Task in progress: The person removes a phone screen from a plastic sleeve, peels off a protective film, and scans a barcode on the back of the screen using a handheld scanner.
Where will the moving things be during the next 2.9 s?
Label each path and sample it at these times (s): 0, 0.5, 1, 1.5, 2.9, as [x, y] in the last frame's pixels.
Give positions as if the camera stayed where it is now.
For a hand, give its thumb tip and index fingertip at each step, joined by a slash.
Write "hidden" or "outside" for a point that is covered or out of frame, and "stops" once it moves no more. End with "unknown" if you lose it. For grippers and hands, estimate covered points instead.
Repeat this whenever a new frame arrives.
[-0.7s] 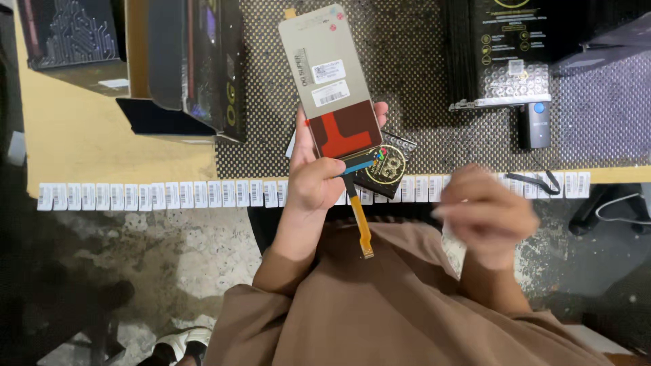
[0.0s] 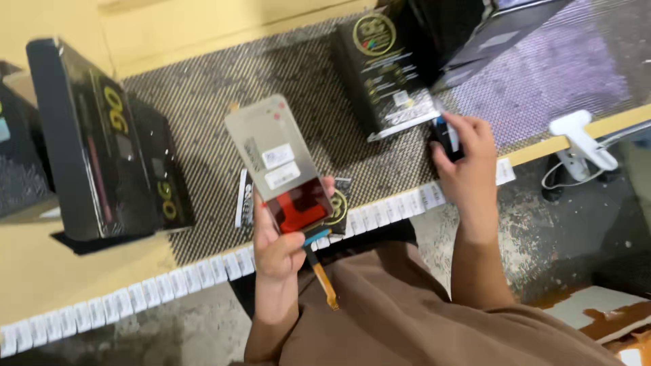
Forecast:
black handheld barcode scanner: [448, 137] [475, 136] [386, 218] [351, 236] [438, 143]
left hand: [306, 237]/[267, 162] [302, 234]/[276, 172] [309, 226]/[286, 172] [304, 225]/[281, 169] [295, 231]/[275, 166]
right hand: [436, 145]/[446, 115] [471, 147]/[478, 128] [394, 231]/[403, 203] [367, 240]/[374, 220] [430, 149]/[443, 123]

